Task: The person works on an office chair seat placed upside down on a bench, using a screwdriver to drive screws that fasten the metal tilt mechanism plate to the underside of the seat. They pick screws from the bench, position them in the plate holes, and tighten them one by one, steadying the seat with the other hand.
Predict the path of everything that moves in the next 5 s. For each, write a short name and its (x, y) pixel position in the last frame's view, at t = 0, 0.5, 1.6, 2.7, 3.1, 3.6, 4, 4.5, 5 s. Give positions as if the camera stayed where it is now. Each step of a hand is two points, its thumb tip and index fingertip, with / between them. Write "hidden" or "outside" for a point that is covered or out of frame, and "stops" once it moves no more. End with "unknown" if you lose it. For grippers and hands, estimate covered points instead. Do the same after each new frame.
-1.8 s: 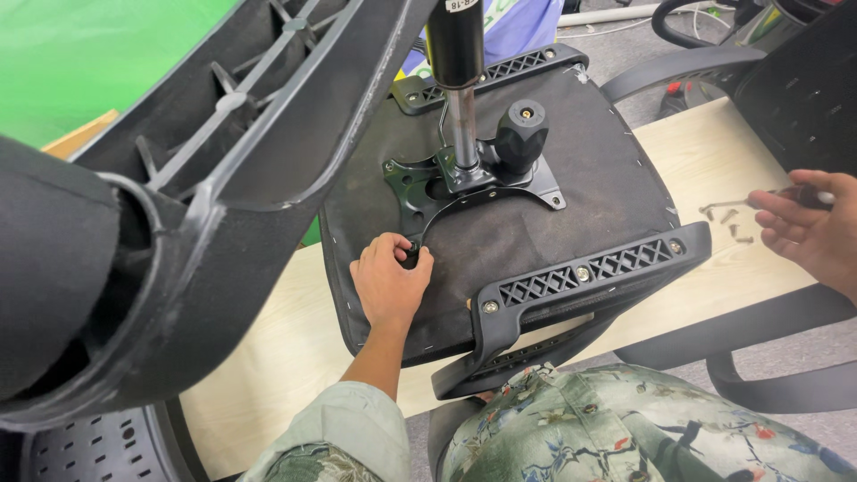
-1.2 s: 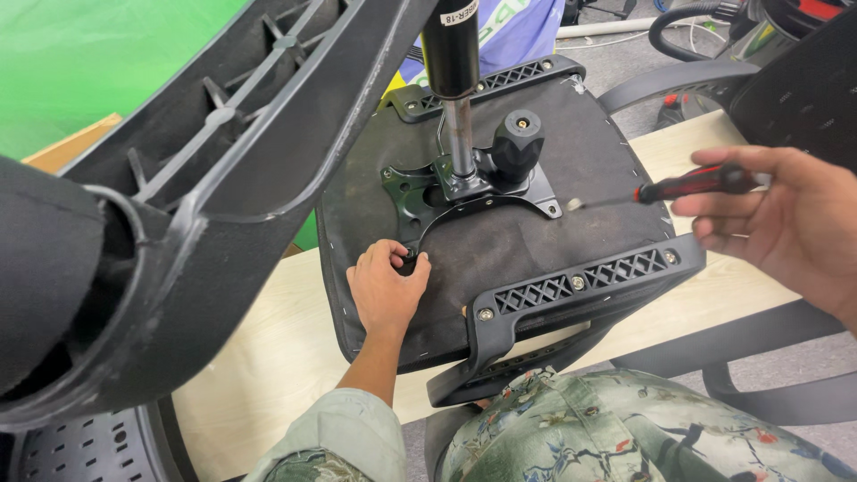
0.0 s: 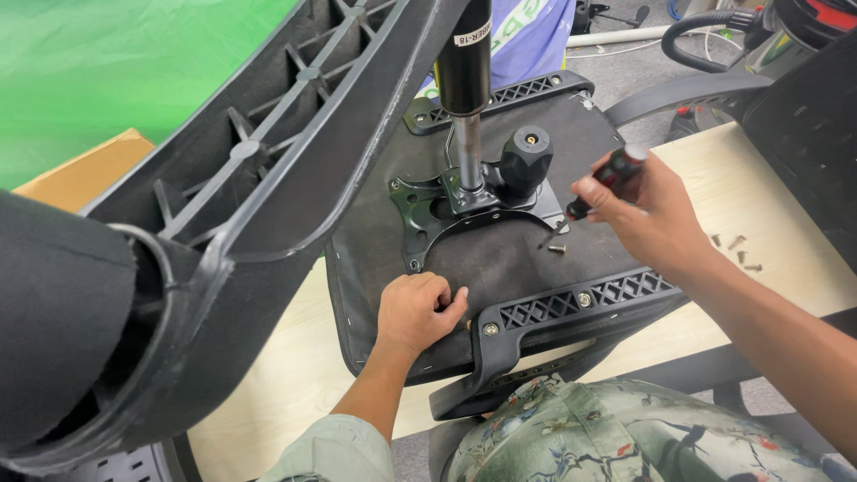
red and black screwdriver: (593, 194) (650, 252) (598, 206) (595, 214) (587, 226) (589, 236) (592, 241) (585, 218) (606, 206)
small silver screw: (557, 249) (557, 249) (567, 224) (561, 227) stops
left hand: (464, 292)/(441, 306) (465, 295)/(441, 308) (430, 273)/(405, 261) stops
right hand: (584, 186)/(595, 171) (609, 206)/(623, 213) (573, 227)/(578, 217) (567, 230)/(577, 229) (570, 240)/(567, 212) (571, 248)/(564, 219) (572, 251)/(568, 226) (569, 230)/(568, 214) (583, 216)/(600, 201)

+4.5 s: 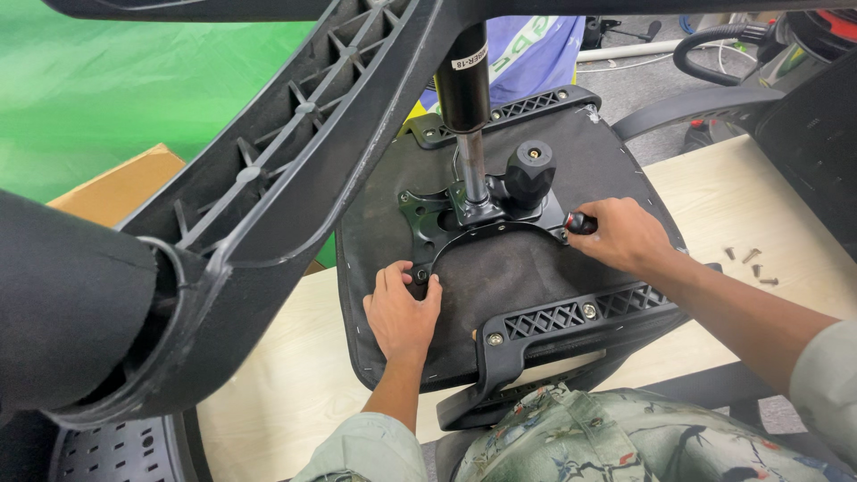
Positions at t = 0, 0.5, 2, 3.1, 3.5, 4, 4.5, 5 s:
red and black screwdriver: (589, 225) (610, 213) (748, 185) (610, 171) (600, 169) (614, 171) (615, 175) (606, 174)
right hand: (573, 237)/(572, 221) (587, 223)/(604, 208) (761, 158)/(775, 163) (619, 141)/(626, 140) (600, 141)/(612, 132) (618, 150)/(635, 128) (623, 149)/(637, 133) (594, 159)/(628, 128)

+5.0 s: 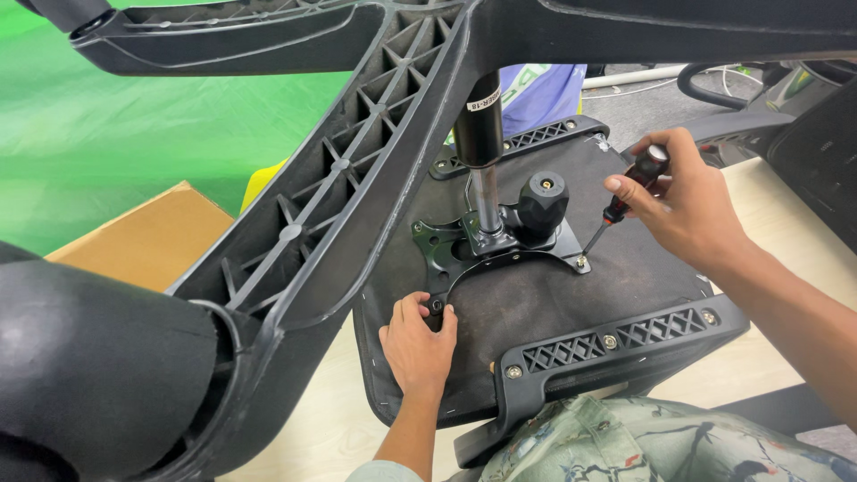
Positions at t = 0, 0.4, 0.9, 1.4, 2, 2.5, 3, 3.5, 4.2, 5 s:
red and black screwdriver: (621, 202) (626, 200) (623, 209) (623, 207) (608, 202) (601, 202) (605, 201) (611, 202) (604, 204) (590, 209)
small silver screw: (581, 261) (581, 263) (581, 263) (582, 263) (582, 263) (582, 263) (580, 263) (583, 263) (579, 266) (565, 270)
right hand: (609, 188)/(641, 157) (631, 182)/(662, 152) (625, 189)/(654, 155) (625, 188)/(654, 154) (613, 206)/(620, 147) (597, 215)/(607, 145) (601, 224)/(627, 139) (605, 229)/(637, 147) (596, 230)/(621, 147) (604, 192)/(605, 145)

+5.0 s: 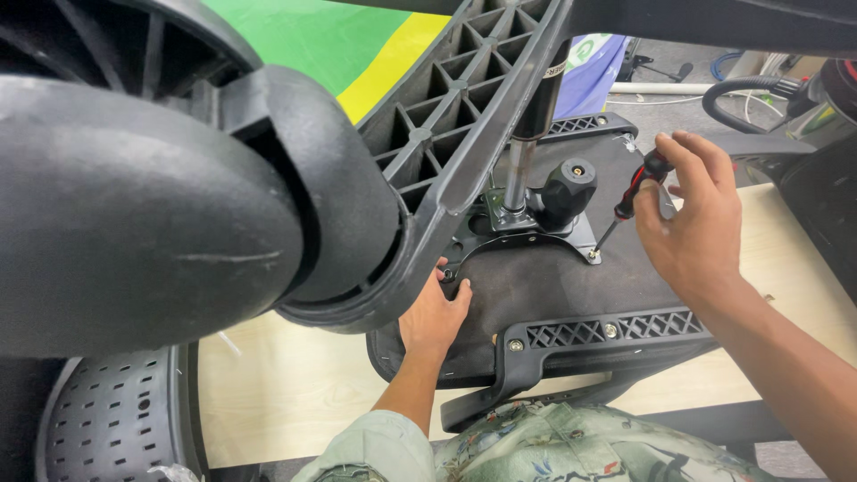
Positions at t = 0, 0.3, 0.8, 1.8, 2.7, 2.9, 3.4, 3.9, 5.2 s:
red and black screwdriver: (629, 199) (629, 201) (635, 198) (643, 197) (638, 191) (638, 191) (641, 191) (646, 193) (633, 194)
black wheeled chair base: (449, 100) (449, 100) (449, 100) (449, 100) (449, 100) (476, 51) (469, 31) (450, 19) (450, 19)
left hand: (467, 286)/(440, 264) (467, 284)/(440, 272) (465, 281)/(442, 258) (454, 297)/(413, 277) (546, 178)/(471, 134) (520, 159)/(493, 135) (467, 133)/(398, 60) (414, 212)/(375, 160) (457, 296)/(442, 279)
right hand: (646, 185)/(659, 137) (651, 176)/(656, 134) (656, 170)/(678, 137) (678, 181)/(674, 137) (652, 173)/(664, 141) (658, 173)/(669, 142) (660, 176)/(671, 145) (655, 175)/(662, 140) (618, 216)/(658, 122)

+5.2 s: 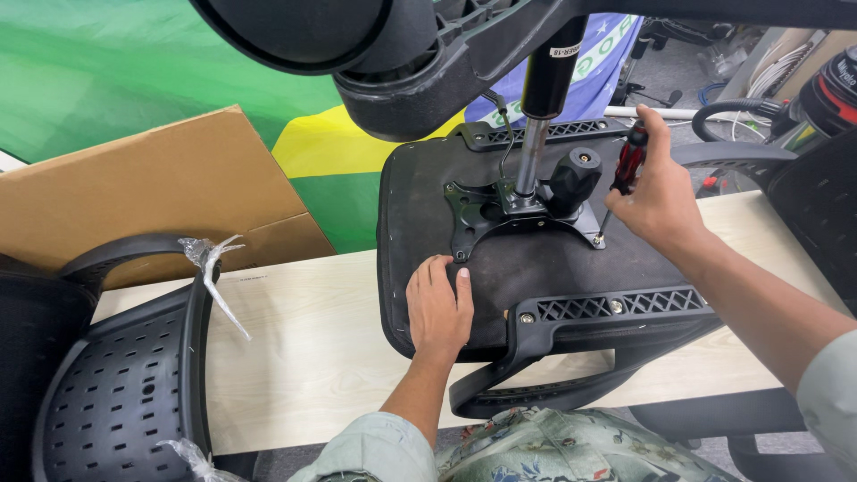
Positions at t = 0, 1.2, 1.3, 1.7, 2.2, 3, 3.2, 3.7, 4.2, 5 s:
red and black screwdriver: (624, 174) (628, 177) (628, 175) (621, 169) (604, 166) (623, 175) stops
left hand: (463, 272)/(448, 258) (462, 271)/(450, 261) (462, 271)/(450, 261) (463, 274)/(450, 265) (481, 274)/(463, 262) (600, 236)/(577, 224) (594, 239)/(574, 227) (594, 237)/(575, 227) (584, 228)/(573, 225) (586, 227)/(575, 222)
right hand: (611, 196)/(644, 108) (632, 191)/(652, 114) (629, 192)/(649, 115) (623, 184)/(633, 107) (607, 184)/(607, 115) (632, 151)/(637, 117) (630, 152)/(634, 122) (617, 150)/(642, 128) (611, 192)/(635, 126) (614, 195)/(637, 114)

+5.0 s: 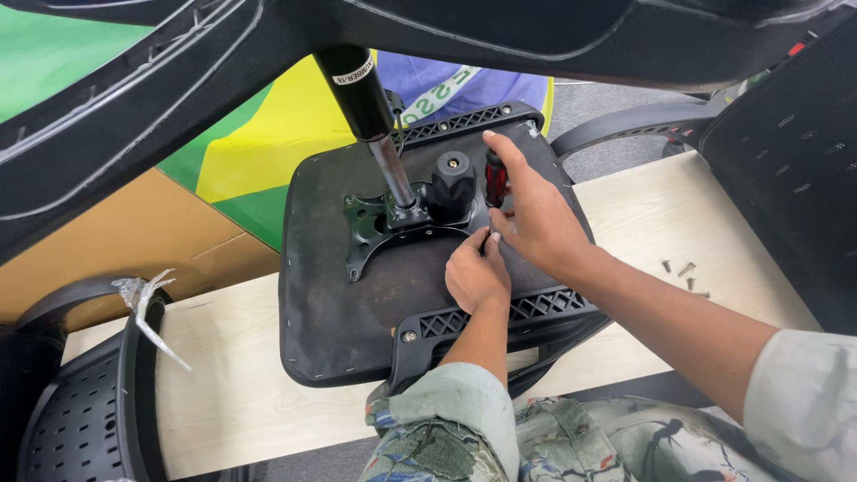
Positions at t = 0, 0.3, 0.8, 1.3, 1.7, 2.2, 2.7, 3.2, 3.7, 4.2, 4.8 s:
red and black screwdriver: (494, 187) (490, 191) (474, 196) (494, 190) (499, 187) (492, 187) (487, 184) (478, 171) (493, 186) (496, 185) (490, 193)
left hand: (494, 236)/(487, 231) (495, 236)/(487, 230) (488, 240)/(486, 231) (496, 235)/(485, 228) (493, 235)/(490, 229) (498, 240)/(489, 225) (525, 284)/(502, 271) (514, 270)/(474, 226) (515, 267)/(481, 231) (513, 262)/(482, 232) (505, 241)/(488, 229)
right hand: (490, 213)/(489, 129) (487, 216)/(480, 137) (480, 215)/(454, 144) (486, 209)/(482, 133) (491, 206)/(507, 121) (491, 209)/(490, 125) (491, 208)/(478, 126) (477, 174)/(474, 121) (502, 150)/(512, 139) (486, 154)/(513, 126) (483, 152)/(506, 149)

